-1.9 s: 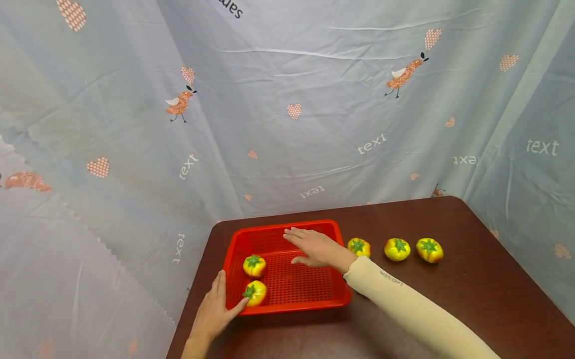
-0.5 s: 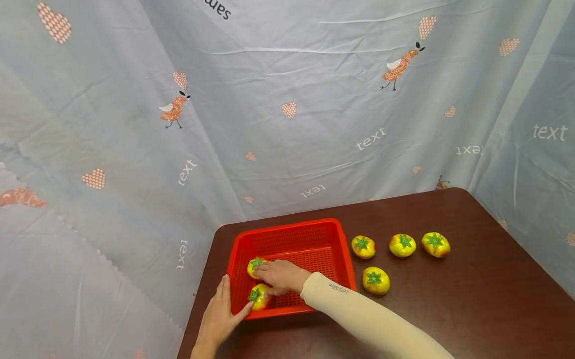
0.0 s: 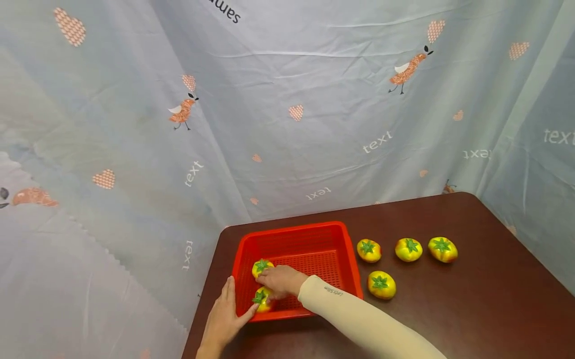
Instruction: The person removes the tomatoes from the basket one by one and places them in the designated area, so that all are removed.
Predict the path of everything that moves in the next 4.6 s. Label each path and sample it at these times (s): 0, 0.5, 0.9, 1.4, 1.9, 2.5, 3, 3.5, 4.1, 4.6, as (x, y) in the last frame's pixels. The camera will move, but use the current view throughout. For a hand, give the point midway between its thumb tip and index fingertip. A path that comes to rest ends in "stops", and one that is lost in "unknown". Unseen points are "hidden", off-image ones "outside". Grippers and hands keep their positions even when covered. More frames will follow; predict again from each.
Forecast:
yellow-red tomato with green stem: (263, 300) (263, 300) (263, 300) (260, 304) (256, 295) (263, 277) (269, 267) (285, 258) (299, 252) (323, 238)
right hand: (251, 289) (250, 291) (251, 298) (249, 303) (246, 294) (252, 277) (258, 266) (272, 257) (286, 251) (310, 237)

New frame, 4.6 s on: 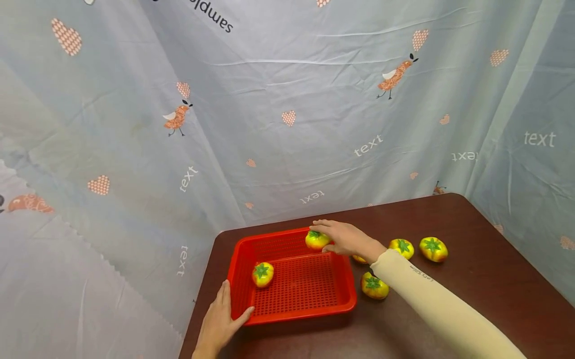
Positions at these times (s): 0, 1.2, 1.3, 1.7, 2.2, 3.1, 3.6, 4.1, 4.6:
yellow-red tomato with green stem: (317, 239) (393, 259) (395, 261) (395, 270) (396, 276) stops
right hand: (304, 239) (380, 259) (381, 262) (381, 269) (383, 274) stops

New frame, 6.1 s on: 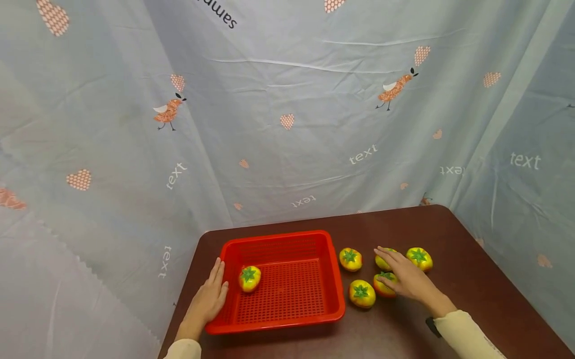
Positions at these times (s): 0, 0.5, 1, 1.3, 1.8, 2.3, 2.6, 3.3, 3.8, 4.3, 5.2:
yellow-red tomato with green stem: (250, 278) (250, 278) (250, 278) (250, 278) (250, 278) (250, 278) (249, 283) (248, 281) (250, 280) (252, 272) (258, 263)
right hand: (362, 264) (319, 241) (279, 243) (261, 249) (238, 266) (230, 278) (229, 283) (232, 277) (233, 276) (236, 270) (242, 260)

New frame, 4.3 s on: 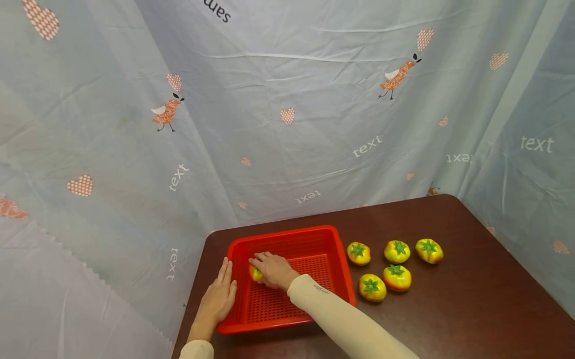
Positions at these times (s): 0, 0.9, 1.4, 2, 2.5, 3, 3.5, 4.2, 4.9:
yellow-red tomato with green stem: (259, 271) (264, 261) (274, 253) (281, 248) (287, 244) (291, 241) (298, 238) (315, 231) (340, 221)
right hand: (243, 269) (248, 259) (258, 251) (265, 246) (269, 242) (274, 240) (281, 237) (298, 229) (323, 220)

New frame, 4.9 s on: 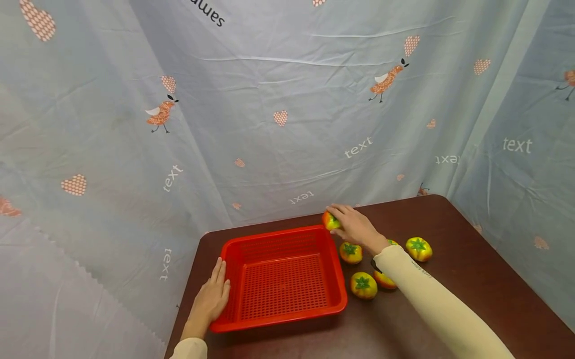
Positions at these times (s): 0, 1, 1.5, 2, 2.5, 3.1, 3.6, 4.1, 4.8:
yellow-red tomato with green stem: (332, 220) (368, 225) (381, 229) (404, 241) (424, 253) (439, 271) (436, 277) stops
right hand: (316, 220) (351, 224) (364, 228) (388, 240) (408, 250) (420, 268) (417, 275) stops

